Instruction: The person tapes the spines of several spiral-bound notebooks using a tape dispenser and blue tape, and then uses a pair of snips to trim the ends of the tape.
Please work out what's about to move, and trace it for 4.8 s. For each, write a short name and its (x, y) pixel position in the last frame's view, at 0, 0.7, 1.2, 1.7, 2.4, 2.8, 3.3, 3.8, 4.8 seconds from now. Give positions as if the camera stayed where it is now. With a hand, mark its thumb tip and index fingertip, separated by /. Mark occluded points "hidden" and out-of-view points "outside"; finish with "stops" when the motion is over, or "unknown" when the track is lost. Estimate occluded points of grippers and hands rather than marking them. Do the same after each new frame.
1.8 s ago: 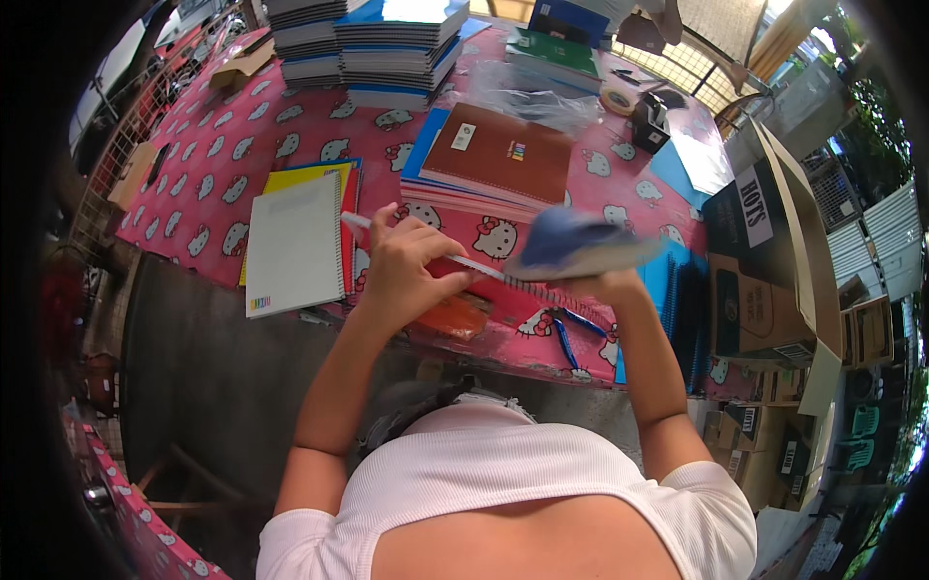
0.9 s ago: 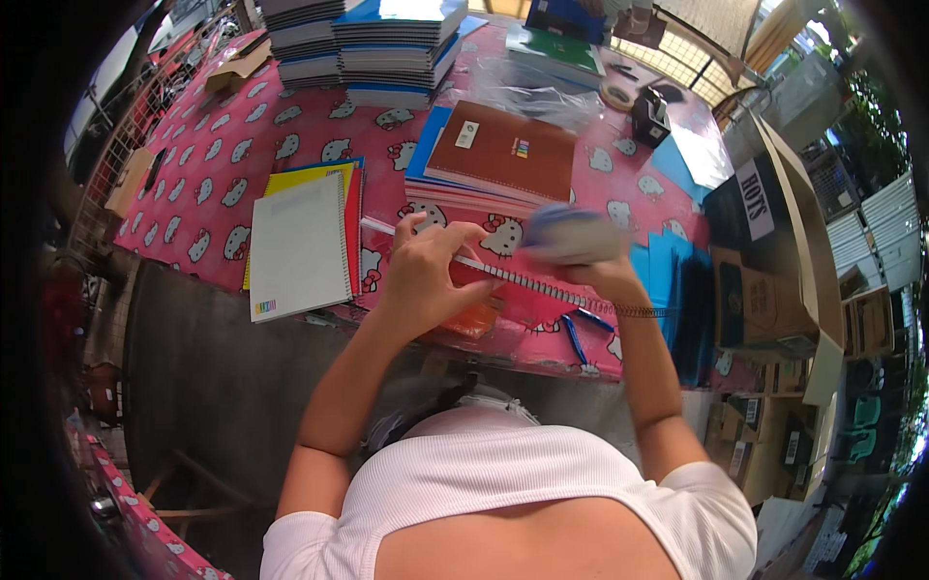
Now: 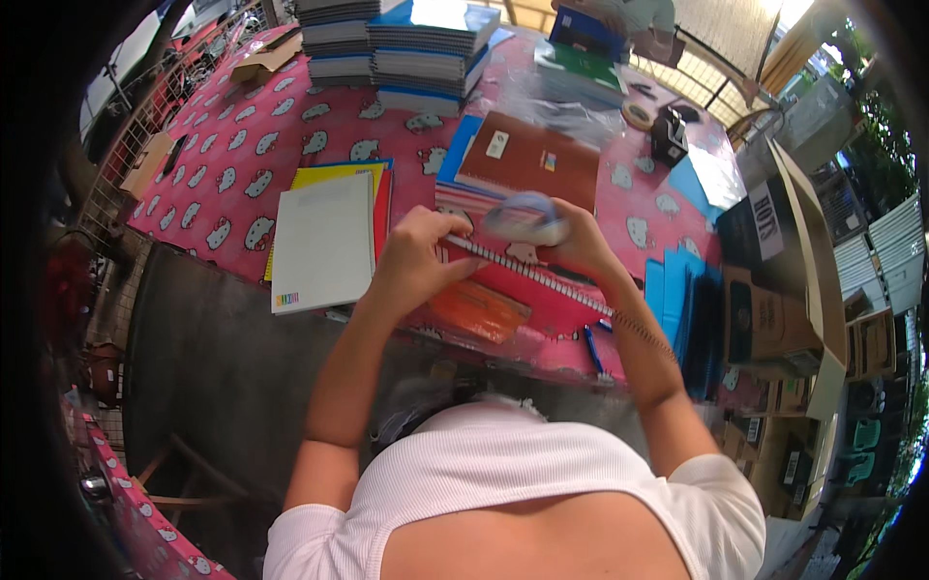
blue and gray slide sandal: (524, 220) (504, 210) (543, 184) (638, 242) stops
pink notebook: (530, 293) (514, 277) (508, 279) (513, 269) (595, 263) (579, 265) (328, 243) (329, 240) (333, 226)
brown notebook: (530, 162) (530, 162) (530, 162) (530, 162) (530, 162) (530, 162) (530, 162) (549, 159) (503, 206)
blue-handled snips: (595, 344) (595, 344) (595, 344) (586, 344) (596, 296) (561, 306) (608, 334) stops
black spiral coil: (559, 287) (530, 260) (510, 262) (524, 244) (606, 246) (592, 241) hidden hidden hidden
left hand: (477, 262)/(463, 228) (443, 247)/(433, 216) (418, 235)/(418, 206) (433, 200)/(435, 192) (560, 255)/(571, 238) (536, 243)/(534, 230) (267, 282)/(262, 291) (284, 265)/(250, 282) (478, 200)/(474, 171)
right hand: (534, 252)/(526, 213) (520, 244)/(515, 209) (546, 217)/(557, 181) (575, 348)/(606, 329) (573, 318)/(604, 281) (578, 317)/(552, 315) (558, 223)/(565, 203) (476, 177)/(464, 168) (501, 224)/(482, 186)

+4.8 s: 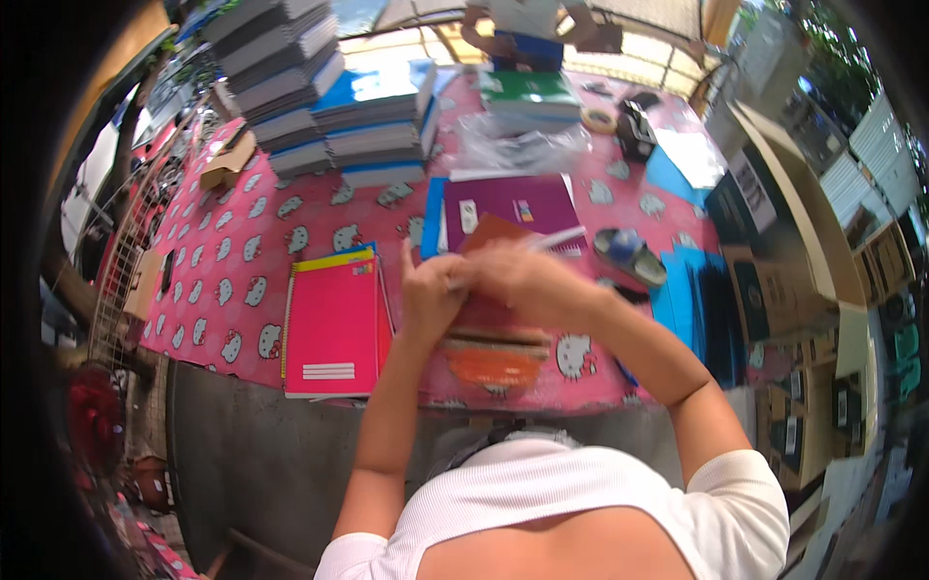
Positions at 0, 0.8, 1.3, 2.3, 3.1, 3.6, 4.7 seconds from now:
brown notebook: (493, 268) (490, 333) (456, 320) (463, 315) (465, 318) (459, 322) (481, 351)
black spiral coil: hidden hidden hidden (715, 307) (628, 342) (627, 336) (613, 404)
left hand: (467, 274)/(455, 247) (478, 305)/(416, 241) (574, 342)/(576, 322) (582, 332)/(580, 325) (574, 331)/(572, 318) (577, 339)/(572, 329) (561, 398)/(565, 387)
right hand: (493, 298)/(465, 268) (559, 362)/(554, 344) (686, 301)/(697, 302) (699, 283)/(703, 268) (606, 332)/(601, 313) (600, 338)/(591, 322) (593, 396)/(577, 385)

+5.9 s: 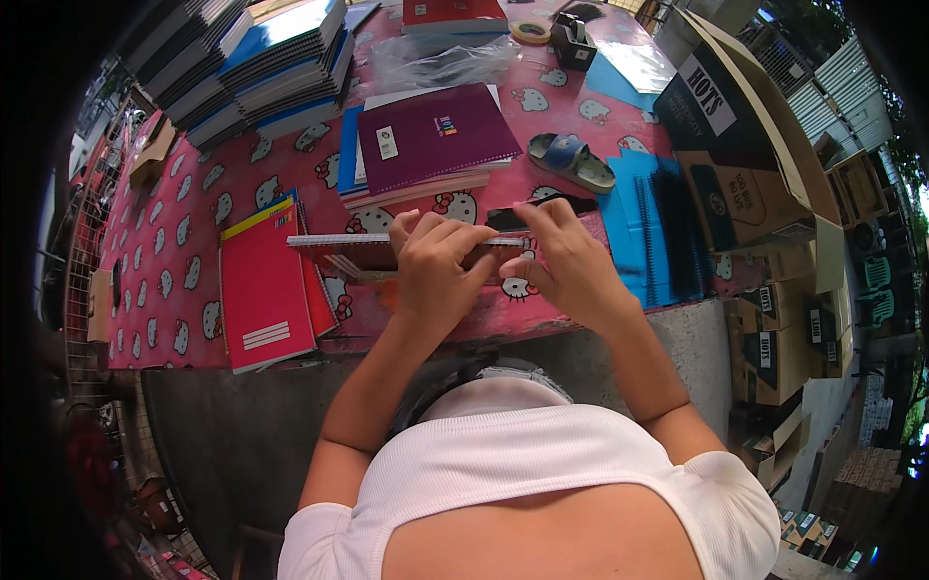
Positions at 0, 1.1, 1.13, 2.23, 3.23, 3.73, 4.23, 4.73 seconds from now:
blue and gray slide sandal: (570, 161) (570, 161) (570, 161) (587, 195) (474, 193) (482, 151) (451, 150) (393, 184)
brown notebook: (385, 251) (384, 257) (383, 257) (397, 264) (441, 261) (438, 259) (426, 261) (409, 259)
black spiral coil: (581, 261) (580, 242) (584, 242) (566, 248) (527, 233) (484, 229) (464, 224) (449, 229)
left hand: (492, 251)/(489, 236) (500, 254)/(492, 238) (500, 254)/(492, 238) (478, 257)/(456, 240) (425, 240)/(395, 225) (400, 251)/(372, 234) (366, 250)/(338, 227) (332, 243)/(304, 219)
right hand: (518, 242)/(524, 231) (515, 245)/(519, 235) (514, 246)/(518, 235) (552, 215)/(532, 184) (490, 219)/(467, 187) (463, 217)/(434, 185) (435, 210)/(400, 190) (417, 211)/(386, 186)

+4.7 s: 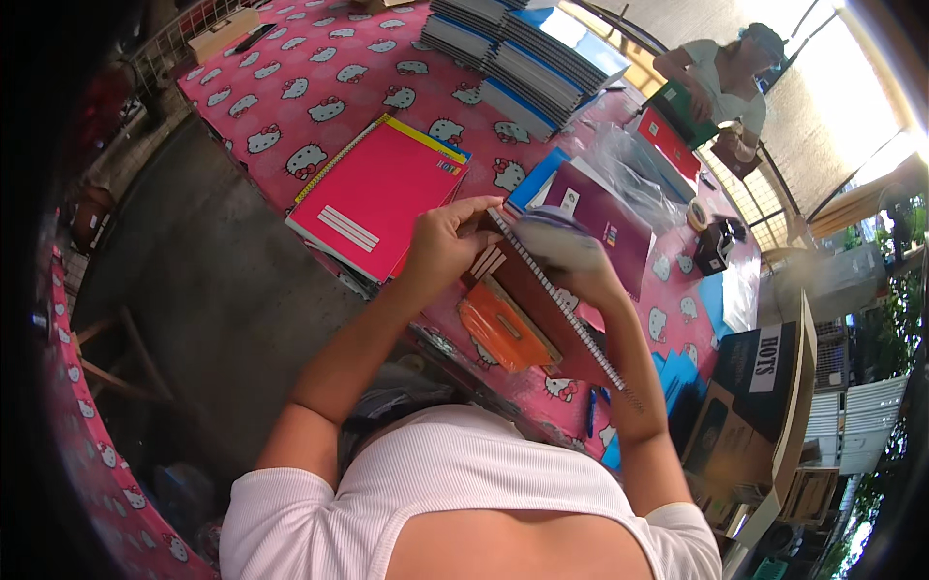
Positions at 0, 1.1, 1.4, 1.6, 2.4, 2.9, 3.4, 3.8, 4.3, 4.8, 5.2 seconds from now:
blue and gray slide sandal: (557, 241) (651, 332) stops
brown notebook: (540, 307) (750, 363) (760, 398) (749, 392) (473, 185) (438, 176) (416, 171) (404, 169) (402, 171) (491, 250) (491, 250)
blue-handled snips: (594, 406) (631, 386) (651, 397) (632, 392) hidden hidden hidden (586, 410) stops
black spiral coil: (563, 307) (652, 332) (668, 357) (667, 357) (418, 202) hidden hidden hidden hidden hidden hidden
left hand: (498, 238)/(498, 200) (619, 314)/(626, 298) (631, 339)/(645, 335) (626, 339)/(642, 341) (444, 70)/(447, 73) unknown
right hand: (555, 274)/(552, 237) (611, 406)/(650, 383) (622, 410)/(665, 390) (630, 409)/(642, 391) (579, 303)/(600, 288) (539, 208)/(535, 189) (532, 219)/(524, 206) (542, 211)/(532, 197) (529, 212)/(522, 204) (534, 234)/(530, 228) (543, 232)/(540, 209)

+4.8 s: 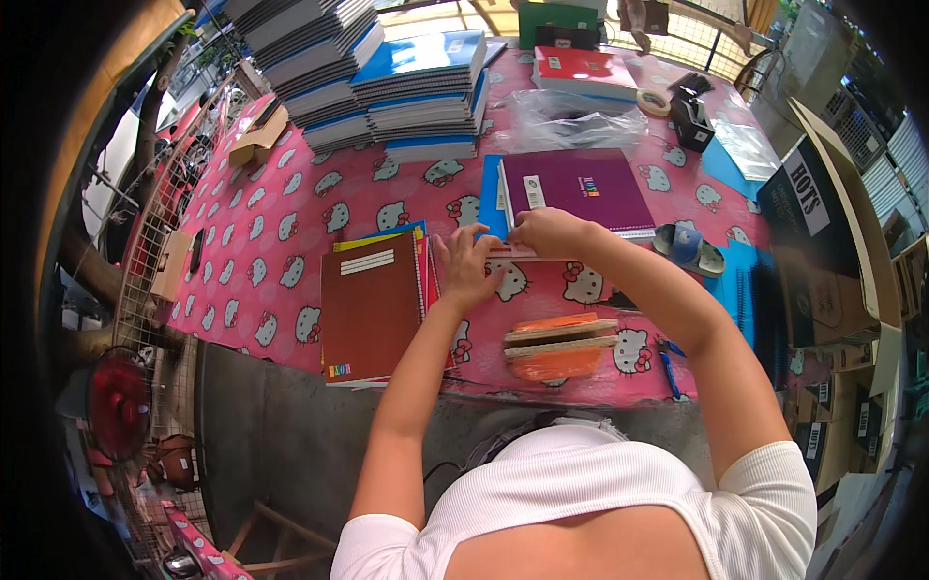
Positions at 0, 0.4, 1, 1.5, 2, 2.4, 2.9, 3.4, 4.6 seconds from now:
orange notebook: hidden (522, 237) (413, 249) (589, 312) (556, 309) (579, 321) (579, 318) (579, 316) (576, 340)
purple notebook: (575, 191) (579, 189) (589, 177) (574, 193) stops
black spiral coil: hidden hidden hidden hidden hidden hidden hidden (754, 315) (681, 394)
left hand: (502, 268)/(498, 244) (509, 252)/(509, 241) (263, 267)/(249, 262) (446, 359)/(415, 328) (498, 340)/(443, 309) (560, 309)/(503, 269) (646, 317)/(651, 296) (652, 315)/(642, 303) (628, 381)/(635, 370)
right hand: (524, 247)/(518, 243) (529, 241)/(513, 223) (548, 219)/(522, 191) (633, 318)/(636, 298) (623, 330)/(631, 307) (609, 350)/(614, 333) (733, 295)/(742, 292) (745, 302)/(751, 295) (669, 388)/(662, 380)

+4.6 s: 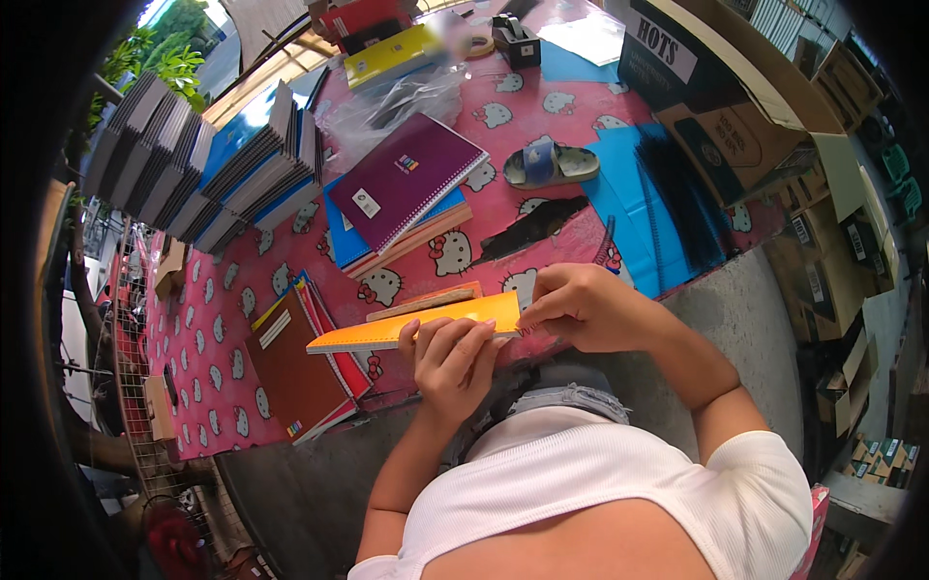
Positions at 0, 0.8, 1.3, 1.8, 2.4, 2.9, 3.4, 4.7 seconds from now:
blue and gray slide sandal: (552, 165) (552, 165) (552, 165) (552, 165) (552, 165) (552, 165) (545, 166) (527, 197)
orange notebook: (414, 325) (380, 324) (386, 323) (385, 321) (379, 315) (378, 318) (390, 322) (422, 303)
black spiral coil: (559, 328) (553, 287) (558, 273) (554, 276) (592, 249) (580, 238) (546, 278) (542, 261)
left hand: (496, 338)/(491, 325) (492, 303)/(487, 287) (490, 300)/(477, 289) (489, 298)/(477, 288) (476, 289)/(473, 279) (474, 290)/(473, 280) (468, 309)/(447, 285) (443, 295)/(424, 280)
right hand: (541, 327)/(527, 323) (512, 299)/(519, 283) (506, 290)/(513, 273) (505, 288)/(507, 276) (502, 276)/(502, 261) (487, 278)/(498, 263) (563, 177)/(573, 154) (522, 243)/(498, 213)

